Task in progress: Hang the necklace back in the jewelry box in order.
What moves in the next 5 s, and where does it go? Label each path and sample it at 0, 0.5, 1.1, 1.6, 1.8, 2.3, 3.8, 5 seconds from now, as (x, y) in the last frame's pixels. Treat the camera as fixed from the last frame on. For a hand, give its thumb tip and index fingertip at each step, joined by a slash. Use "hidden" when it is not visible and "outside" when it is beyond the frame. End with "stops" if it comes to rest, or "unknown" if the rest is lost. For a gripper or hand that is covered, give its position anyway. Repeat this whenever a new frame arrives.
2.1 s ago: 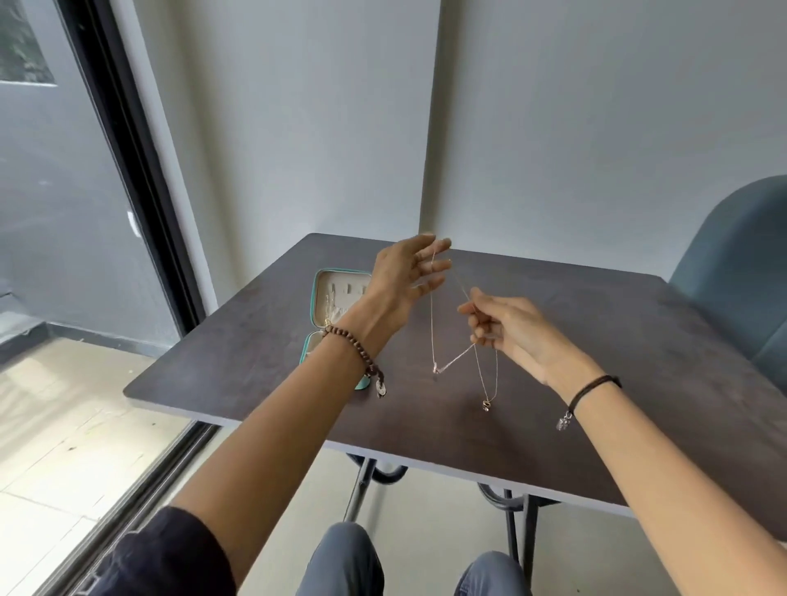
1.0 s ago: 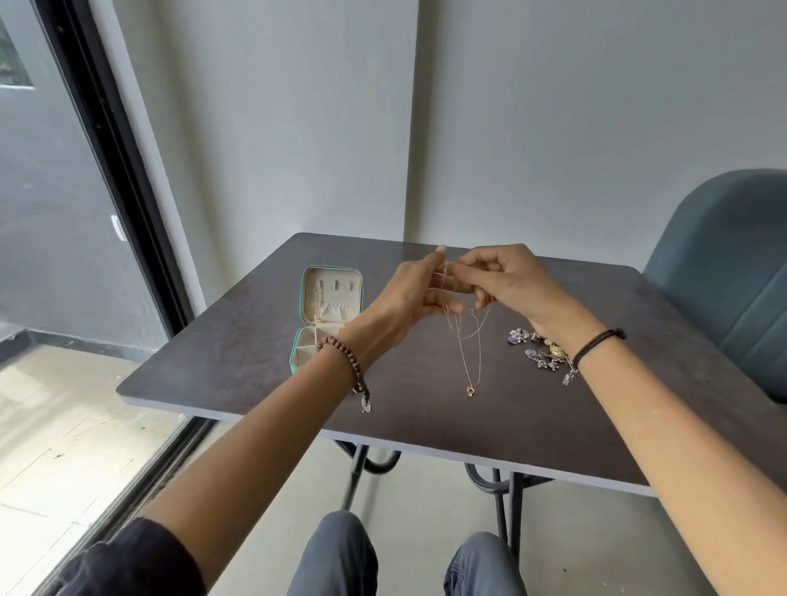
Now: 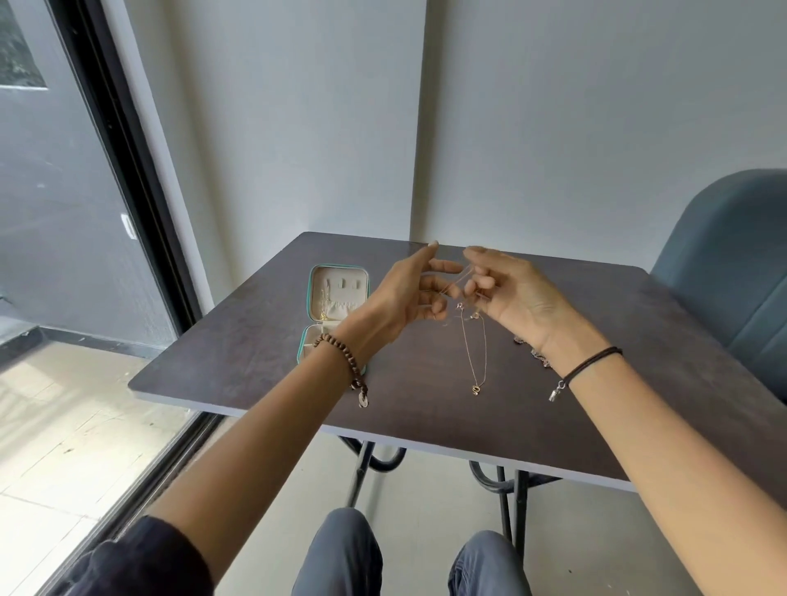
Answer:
rose-gold charm necklace: (465, 307) (456, 317) (423, 310) (380, 318) (363, 315) (340, 297) (331, 304) (327, 300)
left hand: (434, 243)/(457, 271) (449, 262)/(448, 280) (411, 264)/(418, 282) (372, 265)/(380, 284) (354, 273)/(365, 285) (294, 286)/(298, 290) (299, 295)/(309, 302) (296, 294)/(305, 299)
right hand: (465, 253)/(472, 254) (453, 279)/(443, 283) (438, 258)/(437, 270) (380, 277)/(375, 286) (367, 269)/(367, 280) (340, 255)/(341, 265) (335, 270)/(346, 274) (340, 271)/(338, 271)

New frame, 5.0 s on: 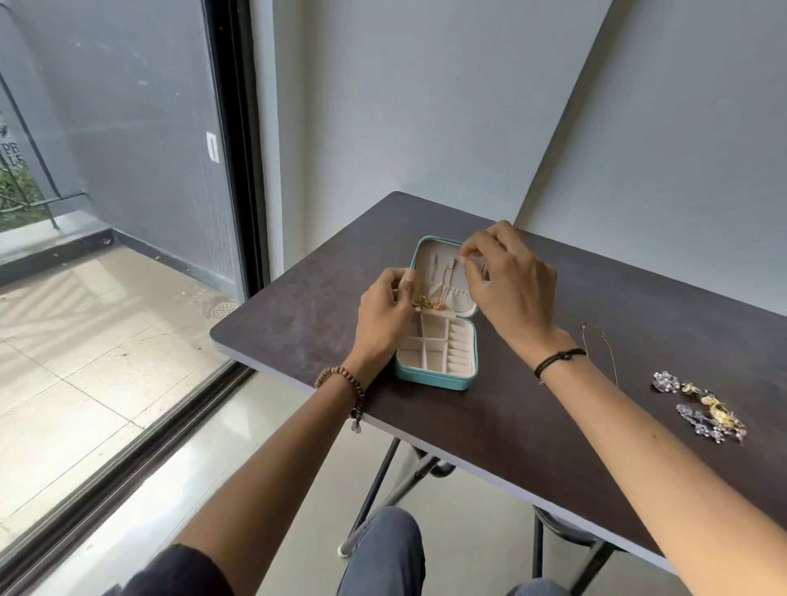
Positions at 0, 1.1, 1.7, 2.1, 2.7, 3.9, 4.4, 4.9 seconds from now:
gold necklace with round pendant: (603, 358) (603, 358) (603, 358) (608, 399) (610, 403) (660, 442) (631, 417) (649, 419)
left hand: (408, 272)/(414, 279) (454, 300)/(459, 289) (582, 326)/(582, 328) (610, 331)/(583, 330) (591, 321)/(577, 322) (674, 293)/(677, 288) (662, 282)/(652, 330) (694, 296)/(675, 335)
right hand: (473, 258)/(471, 258) (472, 327)/(482, 324) (608, 335)/(611, 335) (618, 338)/(614, 351) (611, 337)/(619, 335) (700, 297)/(638, 342) (736, 294)/(725, 316) (733, 303)/(710, 324)

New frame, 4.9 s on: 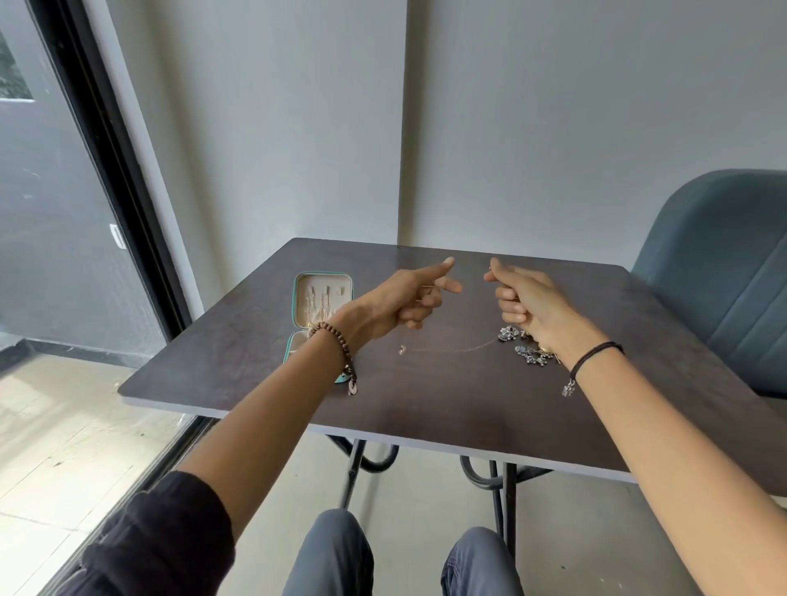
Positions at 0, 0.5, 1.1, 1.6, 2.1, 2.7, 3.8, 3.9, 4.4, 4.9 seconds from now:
gold necklace with round pendant: (433, 350) (421, 318) (433, 327) (467, 340) (432, 341) (443, 327) (396, 316) (391, 311) (349, 298) (320, 300)
left hand: (452, 262)/(455, 292) (417, 227)/(431, 234) (416, 241)/(418, 243) (446, 243)/(476, 283) (443, 237)/(477, 292) (430, 238)/(463, 284) (397, 277)/(410, 295) (384, 278)/(398, 292) (291, 282)/(290, 285) (290, 301)/(299, 310)
right hand: (491, 262)/(486, 280) (475, 278)/(482, 302) (456, 294)/(453, 298) (448, 268)/(448, 270) (465, 263)/(461, 264) (463, 275)/(456, 274) (411, 255)/(409, 270) (399, 253)/(397, 267) (352, 245)/(357, 261) (329, 254)/(336, 268)

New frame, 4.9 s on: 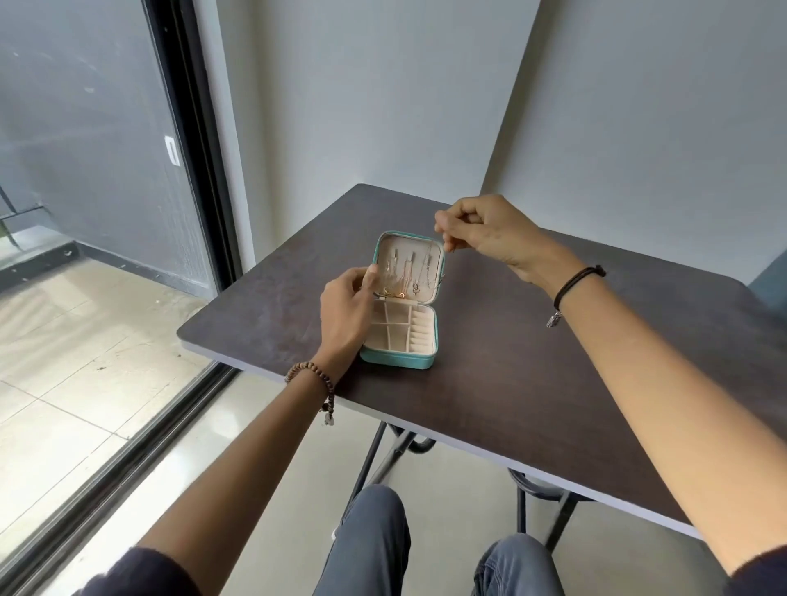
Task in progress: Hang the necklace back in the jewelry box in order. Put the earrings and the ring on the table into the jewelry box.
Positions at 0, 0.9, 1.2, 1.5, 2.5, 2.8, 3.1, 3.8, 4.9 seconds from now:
rose-gold charm necklace: (406, 276) (406, 276) (406, 276) (406, 276) (408, 278) (409, 279) (411, 280) (453, 294) (513, 307)
gold necklace with round pendant: (424, 275) (419, 276) (423, 276) (428, 282) (423, 277) (425, 279) (427, 280) (472, 287) (529, 311)
teal jewelry box: (403, 302) (403, 302) (403, 302) (403, 302) (408, 304) (408, 306) (409, 306) (456, 321) (513, 333)
left hand: (372, 263)/(376, 274) (374, 264)/(376, 270) (373, 266)/(375, 272) (377, 270)/(379, 274) (371, 275)/(378, 276) (373, 275)/(380, 274) (371, 273)/(378, 275) (416, 287)/(419, 293) (477, 294)/(479, 293)
right hand: (436, 217)/(438, 235) (422, 236)/(428, 250) (429, 242)/(435, 251) (428, 244)/(435, 247) (432, 241)/(449, 252) (427, 243)/(445, 246) (434, 243)/(442, 247) (475, 302)/(477, 297) (664, 361)/(662, 353)

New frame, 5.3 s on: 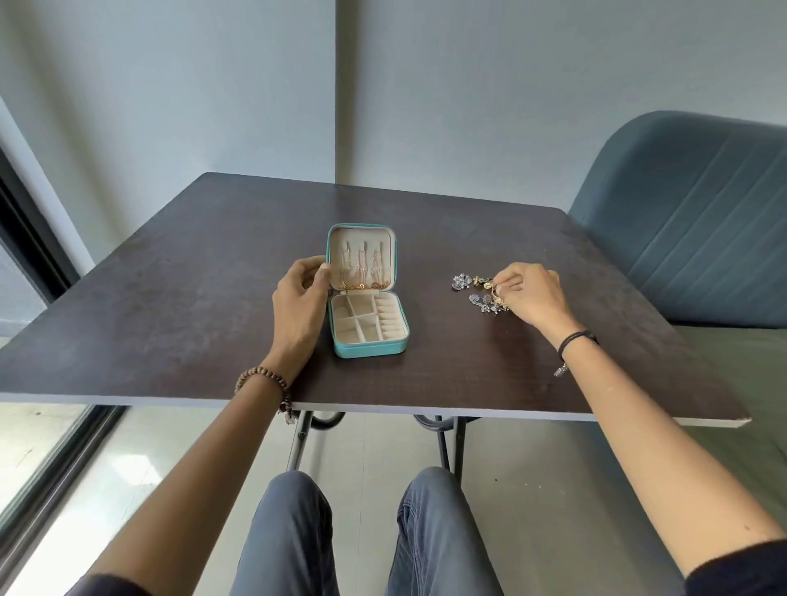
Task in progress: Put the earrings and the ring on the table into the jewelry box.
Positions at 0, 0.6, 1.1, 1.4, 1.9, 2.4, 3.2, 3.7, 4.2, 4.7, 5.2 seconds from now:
small gold ring: hidden hidden (493, 285) (495, 287) (491, 282) (422, 283) (381, 299) (383, 297) (381, 305) (382, 304) (386, 308)
right hand: (507, 289)/(496, 286) (515, 283)/(505, 279) (501, 284)/(493, 283) (499, 289)/(499, 286) (490, 286)/(496, 287) (423, 281)/(431, 290) (383, 298)/(380, 290) (385, 297)/(381, 284) (383, 304)/(379, 304) (392, 311)/(374, 295) (400, 311)/(391, 304)

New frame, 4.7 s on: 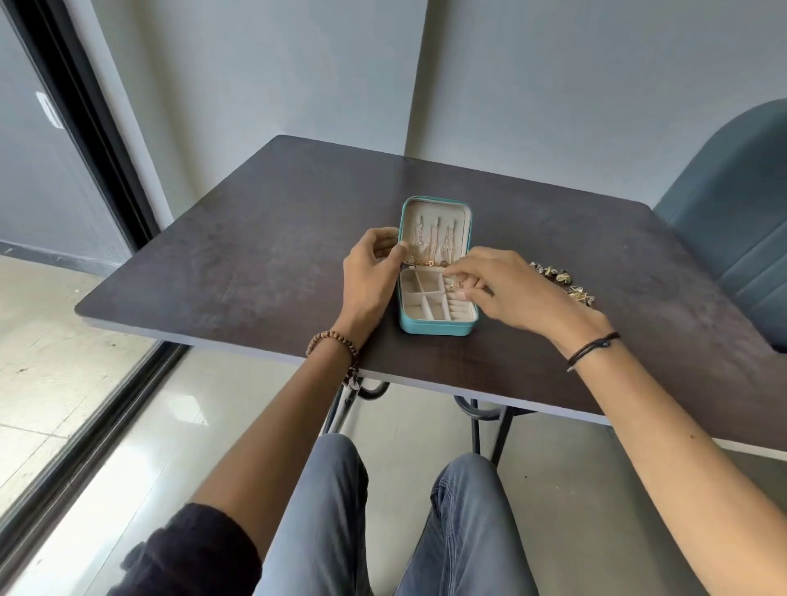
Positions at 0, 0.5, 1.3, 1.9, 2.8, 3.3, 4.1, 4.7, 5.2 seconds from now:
small gold ring: hidden hidden hidden (570, 299) (471, 284) (453, 296) stops
right hand: (462, 290)/(444, 271) (471, 291)/(461, 283) (548, 290)/(540, 279) (577, 302)/(571, 301) (480, 286)/(472, 280) (466, 295)/(458, 290) (485, 303)/(465, 295) (543, 299)/(534, 289) (590, 310)/(579, 301)

